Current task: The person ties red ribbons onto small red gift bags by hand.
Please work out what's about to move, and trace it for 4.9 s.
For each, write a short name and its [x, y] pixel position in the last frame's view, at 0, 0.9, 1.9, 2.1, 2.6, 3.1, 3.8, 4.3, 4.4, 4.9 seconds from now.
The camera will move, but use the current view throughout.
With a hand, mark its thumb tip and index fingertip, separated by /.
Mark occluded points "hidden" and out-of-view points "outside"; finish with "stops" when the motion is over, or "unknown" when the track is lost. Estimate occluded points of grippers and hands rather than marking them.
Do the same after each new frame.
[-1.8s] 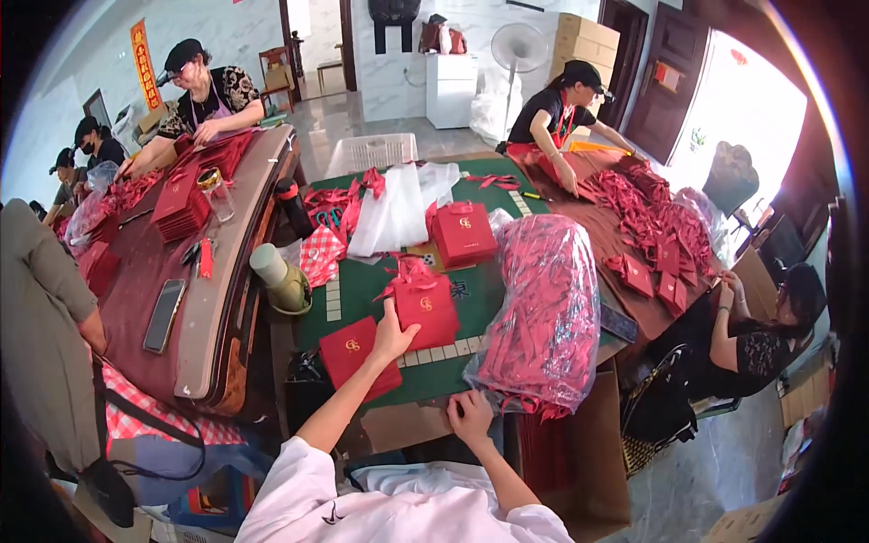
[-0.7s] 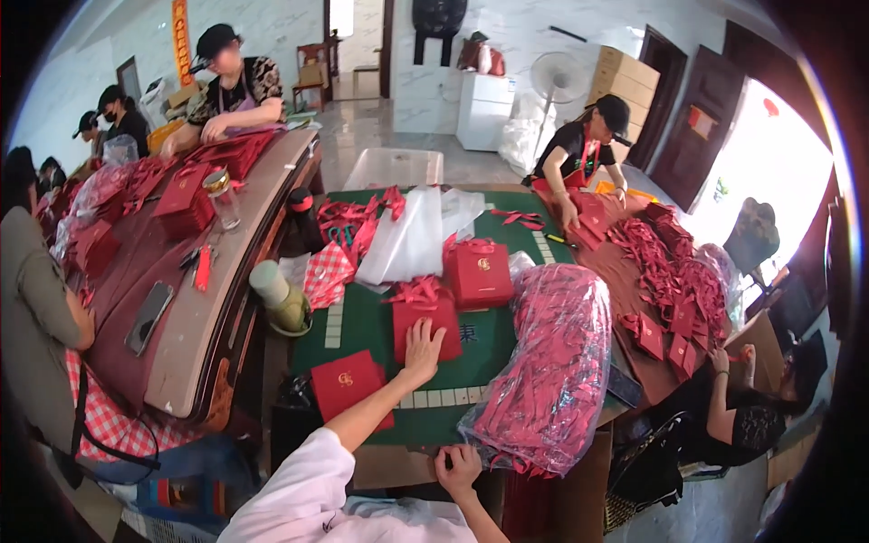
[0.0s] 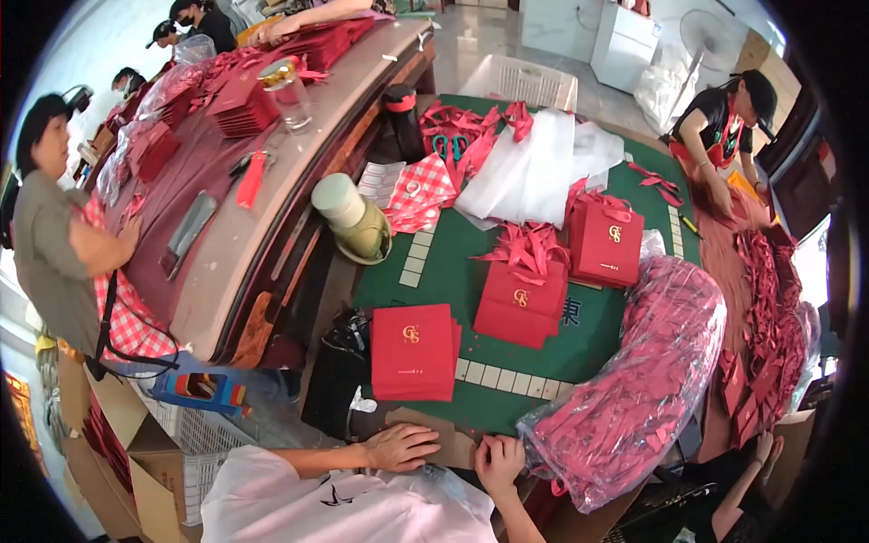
red gift bag with gold logo: [411, 348] [411, 348] [411, 348] [411, 348] [411, 348] [423, 342] [469, 433] stops
left hand: [422, 463]/[438, 447] [411, 449]/[441, 443] [425, 439]/[450, 420] [432, 443]/[453, 422] [424, 377]/[425, 366] [421, 317]/[415, 297] [480, 403]/[488, 383] [547, 430]/[560, 409] [551, 427]/[566, 402] [545, 404]/[567, 375]
right hand: [485, 443]/[488, 439] [483, 438]/[488, 435] [490, 421]/[495, 420] [492, 424]/[497, 423] [486, 442]/[488, 440] [514, 485]/[525, 485] [532, 443]/[566, 438] [544, 485]/[567, 487] [547, 481]/[574, 490] [531, 466]/[528, 464]

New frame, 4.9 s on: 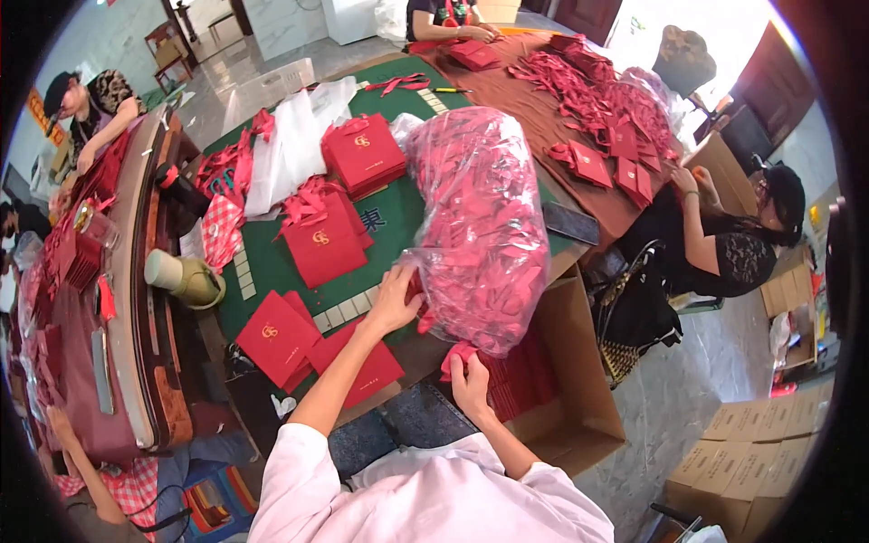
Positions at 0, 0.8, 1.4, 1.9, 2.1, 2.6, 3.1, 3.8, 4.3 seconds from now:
red gift bag with gold logo: [356, 364] [355, 362] [356, 363] [356, 363] [356, 363] [356, 363] [356, 363] [356, 363] [373, 368]
bunch of red ribbons: [459, 358] [373, 303] [390, 316] [392, 330] [379, 336] [384, 342] [386, 328] [372, 295] [356, 303]
left hand: [421, 299]/[416, 264] [363, 374]/[363, 361] [439, 381]/[441, 354] [416, 388]/[433, 365] [404, 400]/[424, 372] [404, 389]/[421, 372] [408, 371]/[417, 367] [357, 278]/[356, 271] [368, 367]/[367, 346]
right hand: [458, 353]/[456, 355] [386, 324]/[385, 317] [493, 373]/[493, 370] [507, 397]/[506, 396] [482, 379]/[479, 376] [442, 358]/[438, 356] [510, 371]/[508, 369] [436, 328]/[434, 329] [411, 335]/[405, 329]

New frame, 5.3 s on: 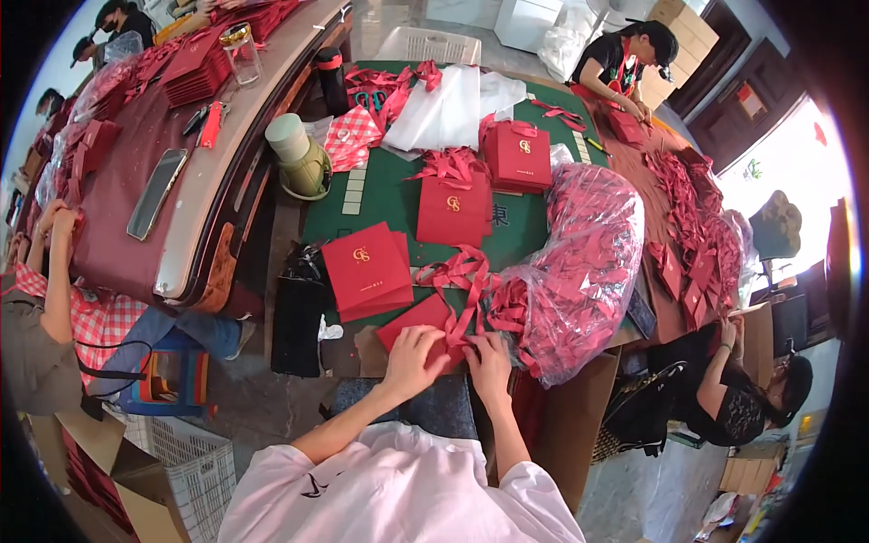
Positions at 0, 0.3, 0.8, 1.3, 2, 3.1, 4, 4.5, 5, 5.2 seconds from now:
red gift bag with gold logo: [422, 335] [407, 339] [411, 351] [411, 363] [425, 365] [418, 365] [420, 361] [431, 366] [422, 361] [422, 361]
red ribbon: hidden [510, 325] [517, 350] [461, 354] [435, 344] [450, 361] [443, 356] [455, 345] [448, 337] [432, 339]
left hand: [444, 359]/[440, 334] [420, 381]/[429, 349] [419, 373]/[410, 327] [415, 370]/[406, 328] [422, 352]/[428, 340] [439, 368]/[440, 363] [423, 344]/[417, 340] [438, 338]/[435, 325] [442, 376]/[451, 377] [430, 365]/[439, 364]
right hand: [470, 345]/[475, 338] [520, 334]/[523, 333] [523, 365]/[525, 353] [466, 346]/[467, 341] [438, 349]/[442, 349] [454, 354]/[452, 349] [461, 382]/[469, 372] [457, 358]/[462, 362] [460, 338]/[467, 330] [446, 380]/[448, 366]

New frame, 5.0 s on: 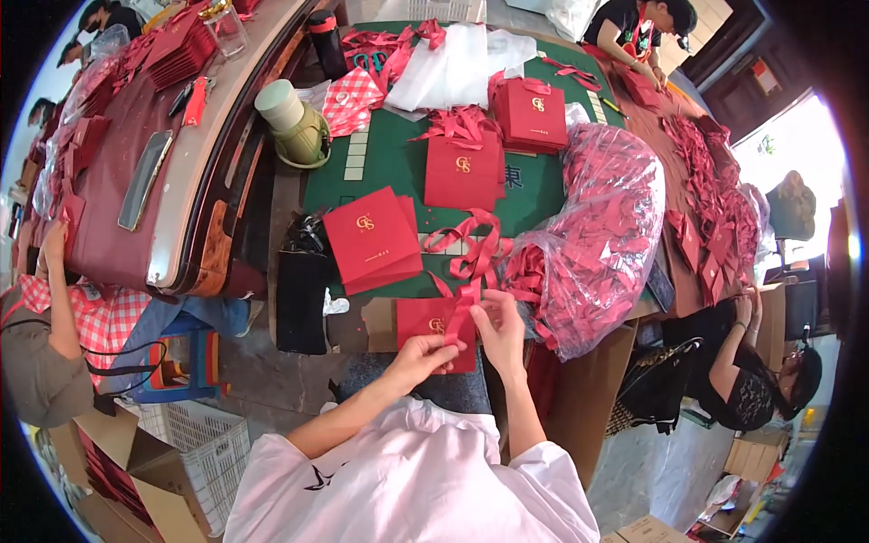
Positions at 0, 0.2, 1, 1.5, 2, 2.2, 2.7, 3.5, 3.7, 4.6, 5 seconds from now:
red gift bag with gold logo: [434, 334] [434, 334] [430, 339] [429, 341] [436, 335] [434, 339] [442, 355] stops
red ribbon: [462, 307] [444, 310] [440, 309] [443, 308] [443, 304] [448, 307] [438, 339] [438, 331] [447, 325] [443, 342] [443, 341]
left hand: [455, 349]/[465, 349] [443, 337]/[452, 335] [415, 325]/[411, 301] [414, 318]/[416, 313] [415, 325]/[419, 320] [421, 330]/[423, 322] [430, 343]/[430, 339] [431, 325]/[423, 318] [432, 316]/[421, 309] [436, 321]/[430, 319] [435, 321]/[429, 321]
right hand: [474, 308]/[482, 300] [459, 355]/[461, 340] [435, 326]/[438, 318] [429, 327]/[434, 325] [424, 328]/[430, 325] [431, 330]/[437, 321] [436, 327]/[439, 326] [453, 303]/[465, 302] [476, 302]/[484, 304] [461, 330]/[467, 326] [457, 322]/[456, 317]

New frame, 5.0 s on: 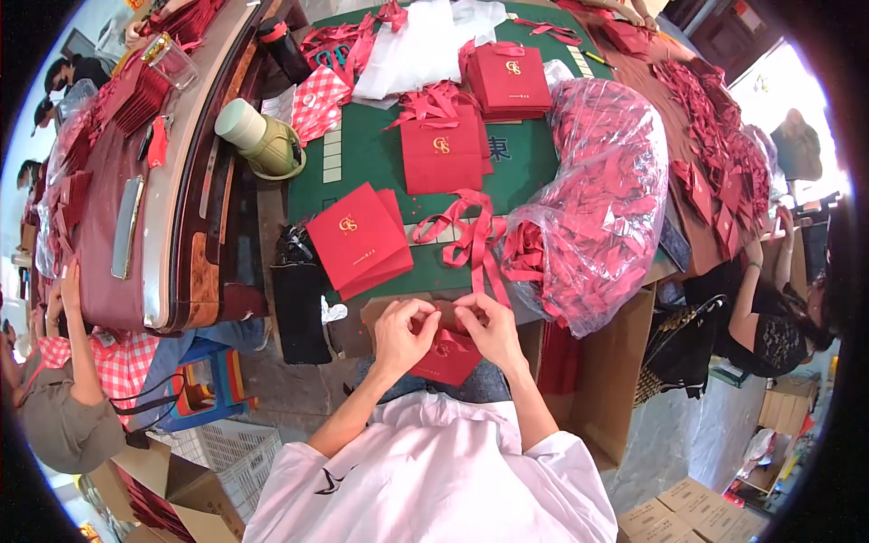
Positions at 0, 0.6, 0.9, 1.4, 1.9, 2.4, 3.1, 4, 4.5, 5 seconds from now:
red gift bag with gold logo: [447, 353] [452, 357] [451, 356] [453, 349] [448, 355] [428, 346] [434, 335] [445, 339] stops
red ribbon: [447, 334] [453, 331] [454, 330] [470, 318] [460, 323] [442, 294] [433, 280] [435, 286] stops
red ribbon: hidden hidden hidden hidden hidden hidden [498, 303] [464, 325] [453, 318] [454, 325]
left hand: [435, 314]/[430, 315] [448, 321]/[444, 316] [449, 325]/[447, 319] [440, 356]/[437, 323] [430, 358]/[429, 324] [444, 379]/[431, 327] [442, 327]/[441, 299] [441, 322]/[442, 309] [443, 323]/[446, 314] [446, 323]/[452, 317]
right hand: [459, 312]/[457, 307] [458, 314]/[455, 309] [460, 314]/[458, 313] [494, 275]/[491, 275] [496, 265]/[498, 259] [449, 316]/[442, 298] [494, 319]/[502, 313] [470, 329]/[473, 321] [455, 327]/[461, 324] [457, 324]/[466, 324]

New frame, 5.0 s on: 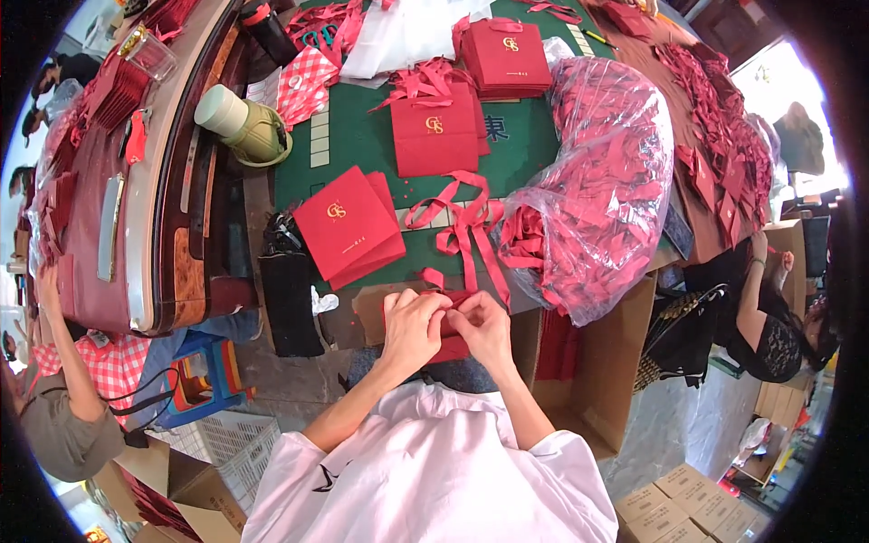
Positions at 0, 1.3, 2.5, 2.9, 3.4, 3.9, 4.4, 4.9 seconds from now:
red gift bag with gold logo: [447, 330] [451, 332] [437, 312] [423, 307] [423, 307] [422, 310] [421, 319] [426, 322]
red ribbon: [432, 277] hidden hidden [418, 262] [418, 262] [417, 264] [421, 273] [422, 276]
red ribbon: [449, 314] [454, 324] [459, 318] [466, 291] [467, 308] [440, 281] [439, 285] [445, 292]
left hand: [441, 313]/[447, 305] [446, 329]/[448, 327] [436, 293]/[431, 287] [460, 327]/[464, 316] [422, 340]/[427, 338] [403, 300]/[399, 278] [402, 299]/[403, 289] [406, 306]/[408, 302]
right hand: [452, 313]/[462, 312] [466, 317]/[463, 310] [475, 356]/[481, 347] [461, 293]/[460, 290] [478, 296]/[493, 284] [428, 311]/[431, 302] [421, 302]/[426, 299] [417, 311]/[426, 310]

